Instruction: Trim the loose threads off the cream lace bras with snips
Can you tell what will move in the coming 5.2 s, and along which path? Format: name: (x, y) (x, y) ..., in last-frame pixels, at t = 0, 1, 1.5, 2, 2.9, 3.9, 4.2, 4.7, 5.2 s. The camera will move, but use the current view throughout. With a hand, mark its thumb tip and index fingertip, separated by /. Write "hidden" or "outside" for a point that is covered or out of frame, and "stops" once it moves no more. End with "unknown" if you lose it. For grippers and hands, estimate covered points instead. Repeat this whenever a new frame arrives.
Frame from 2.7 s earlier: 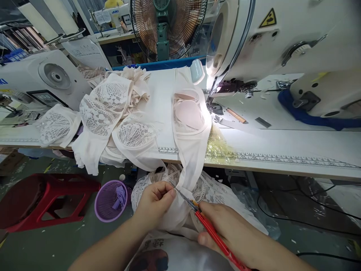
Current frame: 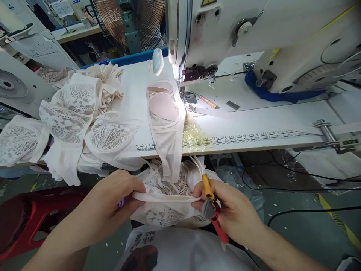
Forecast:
red and yellow handled scissors: (211, 207) (227, 210) hidden hidden (211, 193) (226, 201) (215, 195) (217, 192) (219, 195)
cream lace bra: (168, 205) (170, 214) (181, 208) (184, 220) (182, 219) (173, 215) (174, 210) stops
left hand: (138, 195)/(145, 197) (143, 193)/(150, 193) (166, 184)/(162, 169) (175, 183)/(175, 166) (162, 185)/(169, 188) (183, 179)/(178, 186) (187, 176)/(181, 183) (191, 174)/(184, 181) (194, 177)/(185, 181)
right hand: (202, 204)/(200, 203) (204, 212)/(209, 212) unknown

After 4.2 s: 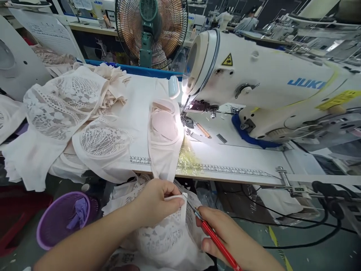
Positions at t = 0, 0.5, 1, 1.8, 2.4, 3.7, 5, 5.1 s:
red and yellow handled scissors: (204, 224) (205, 222) (205, 224) (192, 237) (181, 238) (206, 214) (191, 216) (202, 225)
cream lace bra: (165, 239) (165, 237) (165, 237) (159, 236) (164, 250) (162, 222) (155, 227) (156, 230)
left hand: (181, 201)/(175, 208) (186, 200)/(178, 206) (189, 203)/(178, 206) (156, 203)/(156, 209) (167, 236)/(173, 234) (155, 199)/(149, 203) (146, 202)/(143, 206) (146, 203)/(144, 207)
right hand: (199, 244)/(209, 234) (197, 240)/(212, 235) (195, 232)/(212, 236) (176, 232)/(186, 234) (175, 239)/(185, 240) (198, 213)/(208, 219) (189, 219)/(198, 220) (195, 223)/(206, 226)

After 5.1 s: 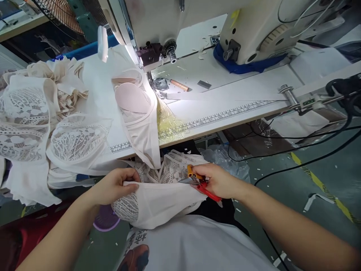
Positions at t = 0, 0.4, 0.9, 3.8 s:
red and yellow handled scissors: (199, 183) (205, 176) (207, 178) (191, 192)
cream lace bra: (153, 203) (159, 196) (159, 197) (136, 231)
left hand: (138, 185)/(138, 189) (144, 180)/(143, 185) (141, 186)/(143, 187) (124, 194)/(119, 182)
right hand: (192, 183)/(202, 182) (194, 178)/(197, 177) (193, 178)/(198, 177) (178, 191)/(174, 185)

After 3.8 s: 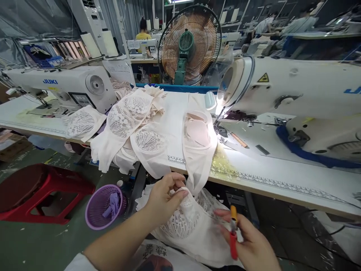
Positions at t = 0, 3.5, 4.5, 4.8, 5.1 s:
red and yellow handled scissors: (234, 232) hidden hidden (242, 236) (215, 202)
cream lace bra: (199, 143) hidden hidden (186, 229) (180, 213)

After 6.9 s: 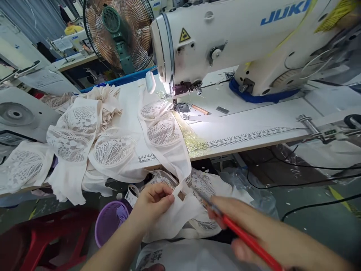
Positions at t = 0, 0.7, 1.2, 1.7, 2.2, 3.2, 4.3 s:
red and yellow handled scissors: (225, 218) (206, 224) (219, 213) (261, 197) (204, 218) (249, 220) (244, 209)
cream lace bra: (175, 215) (173, 222) (195, 226) (190, 219) (187, 230) (199, 230) (209, 226)
left hand: (179, 197)/(173, 200) (182, 202)/(176, 205) (192, 215)/(192, 208) (165, 209)/(168, 211) (180, 217)/(182, 220) (189, 202)/(189, 178) (216, 193)/(210, 206)
right hand: (218, 241)/(225, 226) (203, 244)/(216, 238) (200, 221)/(204, 212) (235, 194)/(241, 195) (206, 220)/(215, 222) (227, 216)/(236, 219) (238, 225)/(252, 219)

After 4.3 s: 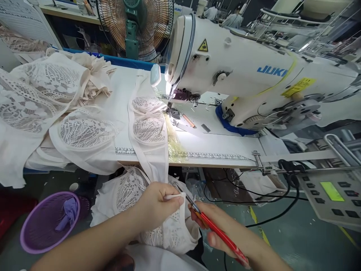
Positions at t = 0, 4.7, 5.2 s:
red and yellow handled scissors: (203, 217) (175, 202) (153, 189)
cream lace bra: (150, 134) (111, 247) (128, 222)
left hand: (185, 199)/(176, 211) (71, 242)/(70, 250) (136, 203)/(139, 203)
right hand: (195, 231)/(207, 227) (168, 203)/(175, 208) (160, 191)/(162, 189)

